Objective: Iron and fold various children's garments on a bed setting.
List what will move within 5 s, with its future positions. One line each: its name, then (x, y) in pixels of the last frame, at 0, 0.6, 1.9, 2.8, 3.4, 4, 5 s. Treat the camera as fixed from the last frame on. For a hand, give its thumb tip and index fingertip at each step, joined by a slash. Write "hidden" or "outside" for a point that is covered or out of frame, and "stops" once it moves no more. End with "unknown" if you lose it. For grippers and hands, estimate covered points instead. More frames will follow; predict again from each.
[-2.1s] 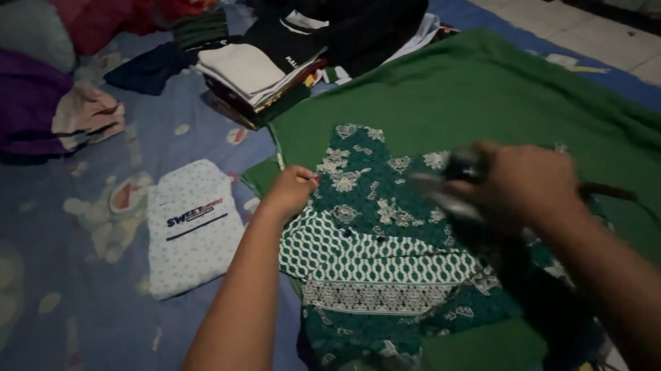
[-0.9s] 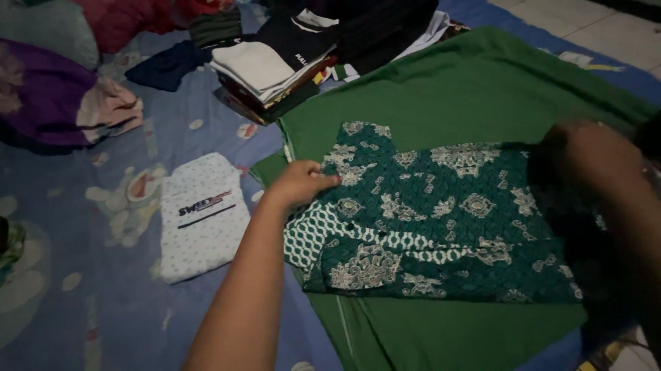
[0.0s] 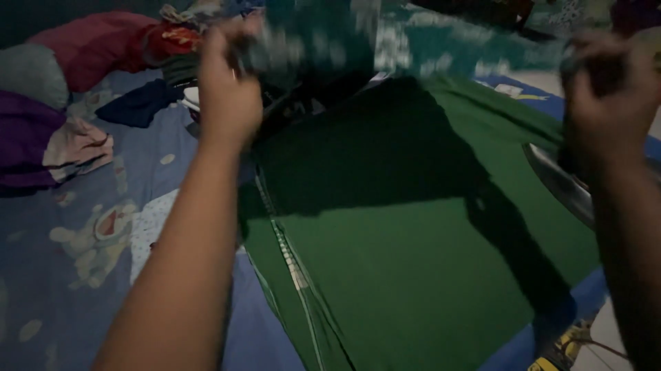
green and white batik shirt: (403, 41) (393, 185) (397, 203) (398, 204) (394, 204) (392, 205) (393, 210)
left hand: (258, 68)/(257, 42) (284, 245)/(307, 233) (299, 177)/(283, 181) (345, 191)/(327, 165) (312, 258)/(334, 237) (302, 285)/(328, 266) (281, 246)/(287, 242)
right hand: (578, 77)/(584, 66) (553, 224)/(530, 202) (442, 165)/(441, 145) (430, 183)/(441, 151) (557, 154)/(562, 152) (380, 295)/(347, 277) unknown

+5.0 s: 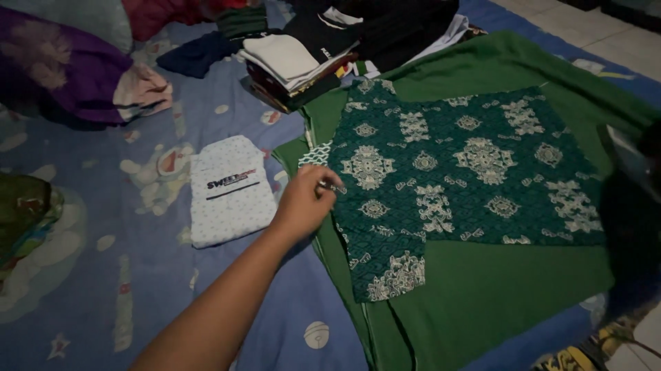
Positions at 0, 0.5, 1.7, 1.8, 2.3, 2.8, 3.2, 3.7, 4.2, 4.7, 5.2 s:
black clothes iron: hidden hidden (405, 270) (417, 280) (437, 197) (481, 178) (561, 172) (473, 197) (507, 198) (578, 181) (411, 166)
green and white batik shirt: (449, 173) (439, 171) (445, 172) (447, 171) (437, 168) (447, 169) stops
left hand: (332, 199)/(338, 196) (322, 176)/(298, 173) (323, 174)/(304, 165) (322, 171)/(303, 164) (317, 166)/(311, 167) (312, 171)/(306, 164) (314, 167)/(306, 164) (379, 168)/(377, 147) (379, 178)/(371, 149) (376, 179)/(369, 149) (346, 165)/(335, 140)

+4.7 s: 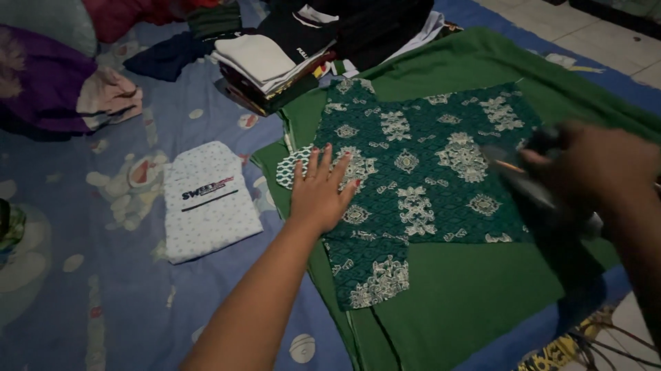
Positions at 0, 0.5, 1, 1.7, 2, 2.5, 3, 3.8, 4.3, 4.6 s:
black clothes iron: (547, 180) (386, 170) (437, 131) (450, 193) (509, 188) (639, 156) stops
green and white batik shirt: (426, 170) (426, 170) (426, 170) (426, 170) (426, 170) (427, 174) (426, 171) (423, 141) (425, 174) (425, 176)
left hand: (354, 183)/(346, 153) (323, 170)/(311, 145) (313, 171)/(305, 150) (312, 171)/(304, 149) (313, 171)/(304, 149) (320, 254)/(344, 232) (308, 246)/(344, 229) (323, 157)/(313, 169) (317, 196)/(309, 192) (335, 198)/(337, 188)
right hand: (523, 164)/(560, 140) (362, 167)/(386, 144) (412, 115)/(440, 110) (433, 187)/(455, 175) (499, 178)/(531, 159) (565, 223)/(559, 193) (599, 216)/(591, 196) (552, 138)/(568, 147) (560, 186)/(578, 192) (555, 189)/(564, 188)

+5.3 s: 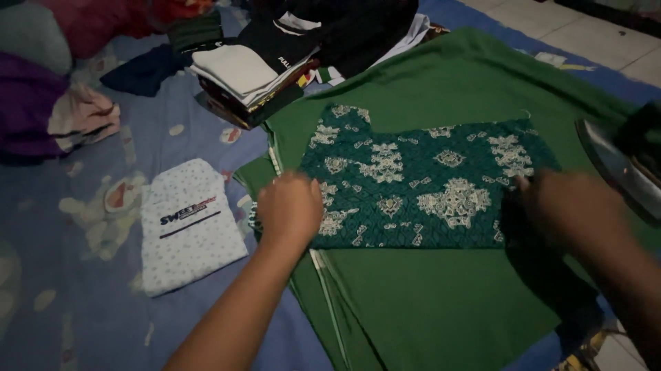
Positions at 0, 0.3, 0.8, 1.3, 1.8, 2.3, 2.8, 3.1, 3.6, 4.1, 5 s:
black clothes iron: (628, 160) (628, 160) (628, 160) (628, 160) (628, 160) (635, 166) (617, 141) (484, 202) (514, 217) (572, 186) (311, 230)
green and white batik shirt: (413, 188) (411, 192) (411, 197) (419, 207) (417, 211) (417, 211) (417, 211) (417, 211) (417, 211) (417, 211) (403, 209)
left hand: (319, 184)/(302, 184) (316, 148)/(301, 144) (301, 177)/(303, 165) (297, 195)/(302, 195) (373, 195)/(365, 162) (352, 195)/(324, 163) (318, 184)/(307, 197) (319, 192)/(309, 193) (356, 201)/(345, 171) (272, 178)/(265, 158) (268, 191)/(267, 188)
right hand: (511, 187)/(535, 178) (471, 140)/(466, 124) (557, 185)/(543, 161) (553, 197)/(541, 177) (437, 196)/(433, 167) (575, 128)/(585, 119) (558, 116)/(592, 84) (456, 174)/(488, 152) (485, 192)/(530, 172) (562, 156)/(576, 136) (337, 210)/(362, 173)

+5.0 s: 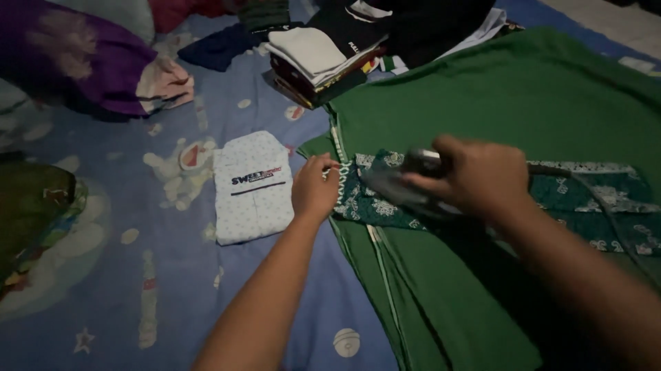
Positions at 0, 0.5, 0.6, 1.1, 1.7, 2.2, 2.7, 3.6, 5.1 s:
black clothes iron: (429, 188) (411, 190) (408, 198) (557, 189) outside outside stops
green and white batik shirt: (465, 204) (481, 210) (480, 210) (478, 205) (478, 205) (492, 198) (482, 194) (433, 194) (327, 177)
left hand: (336, 169)/(335, 166) (333, 167)/(329, 164) (333, 167)/(329, 165) (421, 174)/(414, 151) (428, 185)/(418, 156) (530, 210)/(509, 167) (434, 108)/(477, 117) (415, 166)/(412, 158) (282, 130)/(310, 124)
right hand: (408, 192)/(436, 161) (379, 187)/(405, 159) (383, 201)/(405, 170) (527, 185)/(578, 171) outside (642, 188)/outside (523, 93)/(529, 98) (471, 184)/(466, 154) (371, 228)/(337, 212)

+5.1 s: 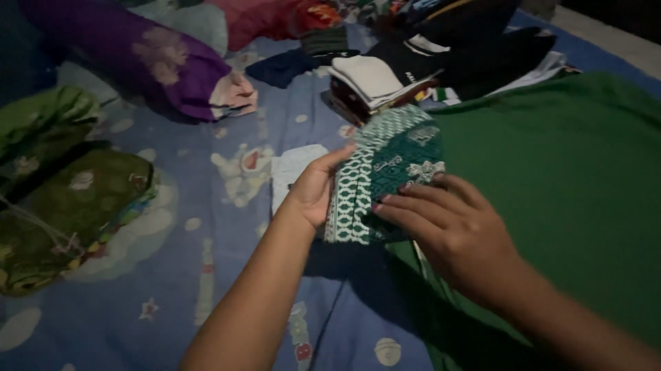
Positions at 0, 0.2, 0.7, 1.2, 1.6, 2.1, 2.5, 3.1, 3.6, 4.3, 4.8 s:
green and white batik shirt: (387, 175) (343, 171) (296, 186) (287, 184) (309, 180) stops
brown floral batik garment: (569, 70) (569, 70) (569, 70) (569, 70) (569, 70) (569, 70) (569, 70) outside outside (568, 247) (579, 208)
left hand: (337, 138)/(360, 136) (328, 146)/(342, 144) (283, 179)/(284, 164) (286, 159)/(277, 143) (326, 182)/(313, 156) (399, 154)/(386, 127) (514, 121)/(492, 93) (571, 197)/(535, 158) (598, 208)/(566, 162) (514, 195)/(511, 170) (518, 229)/(537, 181)
right hand: (413, 231)/(384, 212) (386, 222)/(358, 198) (334, 230)/(312, 208) (329, 243)/(308, 206) (332, 246)/(312, 212) (448, 184)/(442, 163) (496, 180)/(499, 154) outside outside outside (575, 263)/(560, 243)

